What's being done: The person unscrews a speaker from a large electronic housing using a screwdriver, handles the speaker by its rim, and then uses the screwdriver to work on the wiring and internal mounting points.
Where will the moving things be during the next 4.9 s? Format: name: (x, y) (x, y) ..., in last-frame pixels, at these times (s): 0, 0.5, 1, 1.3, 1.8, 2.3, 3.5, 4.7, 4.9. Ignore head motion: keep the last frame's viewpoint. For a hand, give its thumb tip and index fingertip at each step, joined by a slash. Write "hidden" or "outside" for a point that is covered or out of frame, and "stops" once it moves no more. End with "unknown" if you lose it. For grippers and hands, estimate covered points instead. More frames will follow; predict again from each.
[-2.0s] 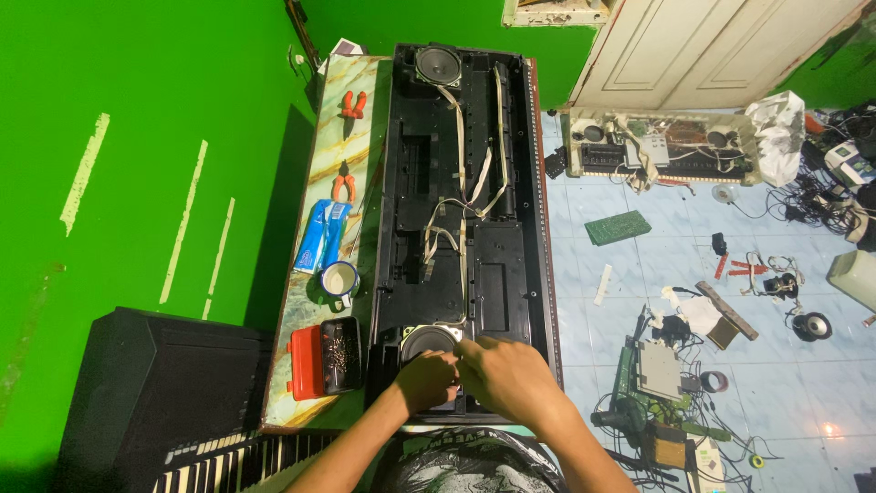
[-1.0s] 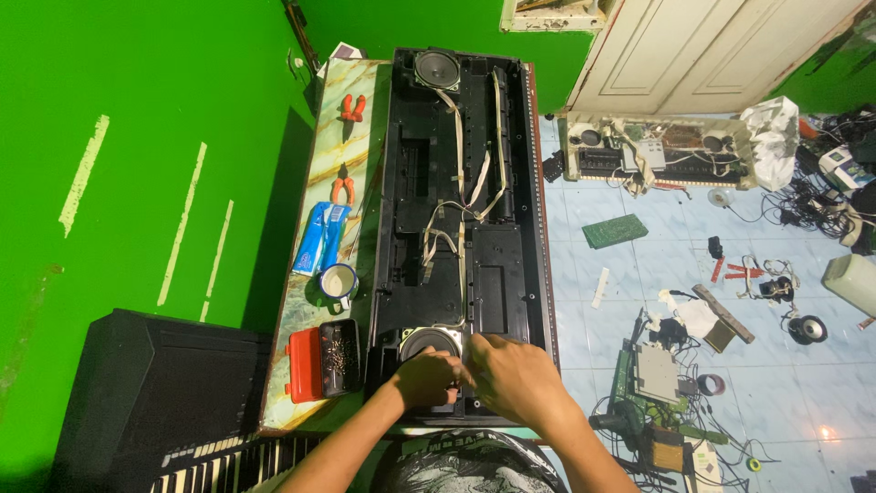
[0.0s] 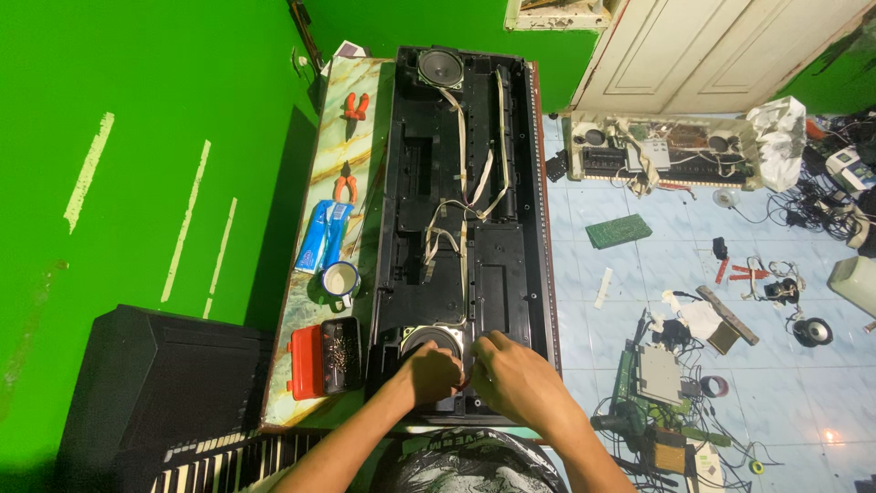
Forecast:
yellow-handled screwdriver: (472, 367) (473, 369) (472, 371) (472, 371) (469, 370) (471, 373) (470, 326) (355, 354) (332, 349)
left hand: (451, 389)/(450, 386) (459, 391)/(454, 385) (457, 380)/(449, 380) (463, 389)/(457, 386) (460, 384)/(455, 384) (474, 394)/(458, 384) (467, 375)/(461, 373) (365, 366)/(357, 359) (342, 363)/(337, 359)
right hand: (477, 367)/(488, 362) (469, 374)/(486, 364) (471, 374)/(486, 367) (470, 374)/(482, 364) (466, 377)/(480, 367) (464, 385)/(476, 368) (463, 331)/(468, 318) (353, 360)/(358, 344) (331, 355)/(339, 342)

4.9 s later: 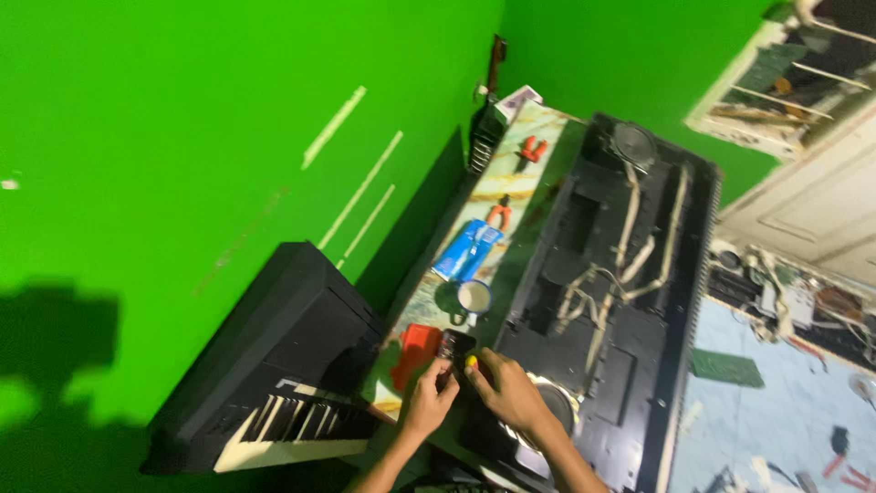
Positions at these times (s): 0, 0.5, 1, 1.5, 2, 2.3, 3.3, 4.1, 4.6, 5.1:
yellow-handled screwdriver: (469, 364) (438, 355) (436, 355) (504, 370) (620, 397) (614, 390) (629, 389) (624, 380) (627, 379) (607, 387)
left hand: (456, 379)/(451, 371) (430, 374)/(427, 357) (433, 373)/(431, 356) (486, 381)/(486, 367) (543, 396)/(544, 389) (549, 388)/(547, 381) (556, 388)/(561, 384) (559, 391)/(561, 387) (560, 390)/(561, 386) (560, 402)/(566, 390)
right hand: (470, 370)/(474, 360) (437, 358)/(443, 348) (434, 358)/(440, 344) (505, 378)/(508, 367) (610, 408)/(621, 381) (607, 401)/(619, 375) (626, 400)/(636, 372) (617, 390)/(630, 364) (619, 389)/(633, 362) (603, 397)/(609, 376)

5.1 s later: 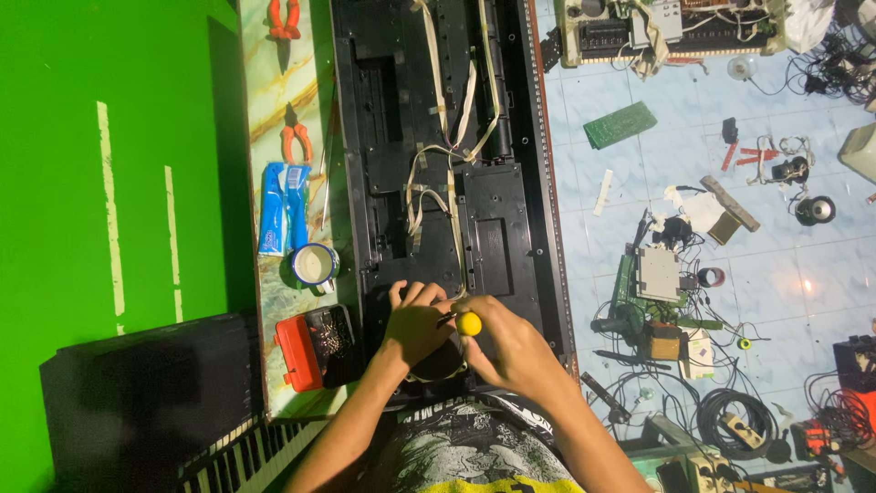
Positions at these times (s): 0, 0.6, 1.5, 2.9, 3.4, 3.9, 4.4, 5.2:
right hand: (464, 338)/(464, 309) (455, 328)/(485, 326) (449, 340)/(474, 330) (465, 327)/(492, 322) (476, 326)/(496, 319) (470, 334)/(486, 320) (458, 327)/(483, 319) (473, 350)/(481, 332)

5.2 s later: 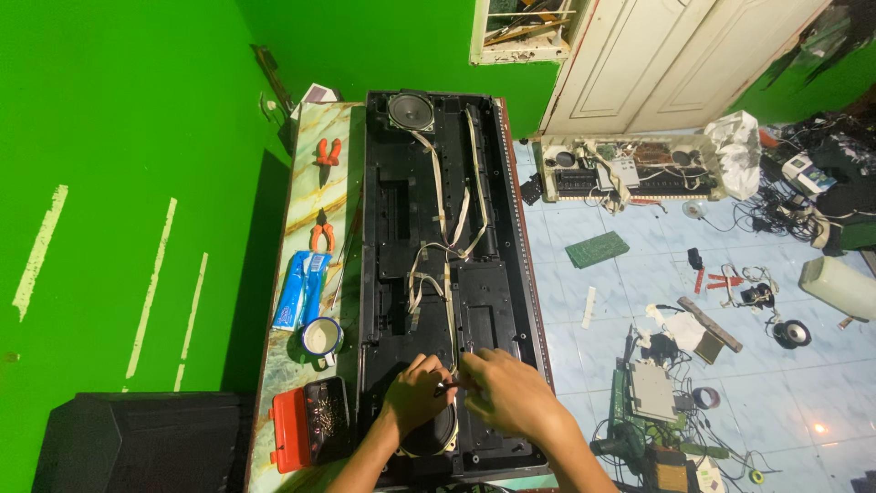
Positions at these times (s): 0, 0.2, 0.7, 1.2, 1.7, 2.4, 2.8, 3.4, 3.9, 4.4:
right hand: (466, 398)/(473, 383) (473, 369)/(487, 361) (462, 382)/(470, 362) (459, 380)/(485, 370) (455, 399)/(467, 376) (448, 399)/(451, 365) (437, 377)/(463, 372) (451, 389)/(463, 359) (451, 377)/(465, 355) (446, 381)/(477, 365)

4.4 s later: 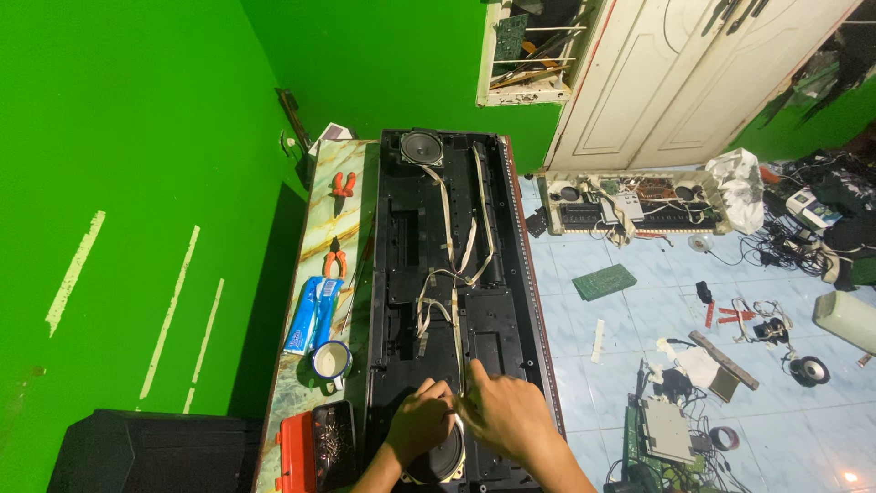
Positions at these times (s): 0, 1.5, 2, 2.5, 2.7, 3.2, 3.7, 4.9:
right hand: (454, 401)/(483, 386) (453, 418)/(457, 388) (449, 393)/(472, 392) (453, 398)/(477, 396) (458, 389)/(475, 394) (459, 418)/(475, 389) (457, 418)/(471, 390) (453, 426)/(464, 385)

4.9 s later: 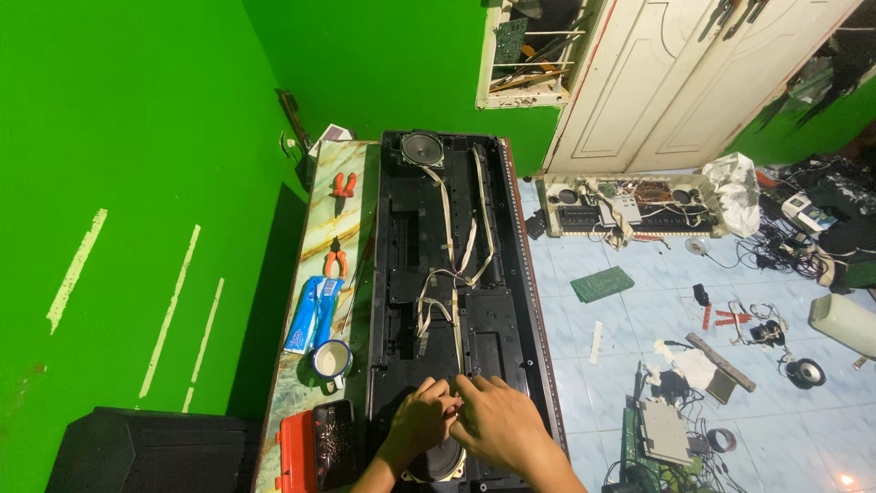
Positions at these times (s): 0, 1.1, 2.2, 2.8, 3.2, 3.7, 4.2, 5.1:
yellow-handled screwdriver: (456, 404) (459, 394) (454, 397) (456, 404) (454, 396) (456, 391) (456, 386) (478, 378)
right hand: (453, 423)/(463, 383) (452, 396)/(476, 393) (453, 398)/(475, 405) (464, 427)/(462, 386) (458, 411)/(463, 383) (453, 409)/(462, 397) (457, 399)/(458, 376) (471, 383)/(484, 357)

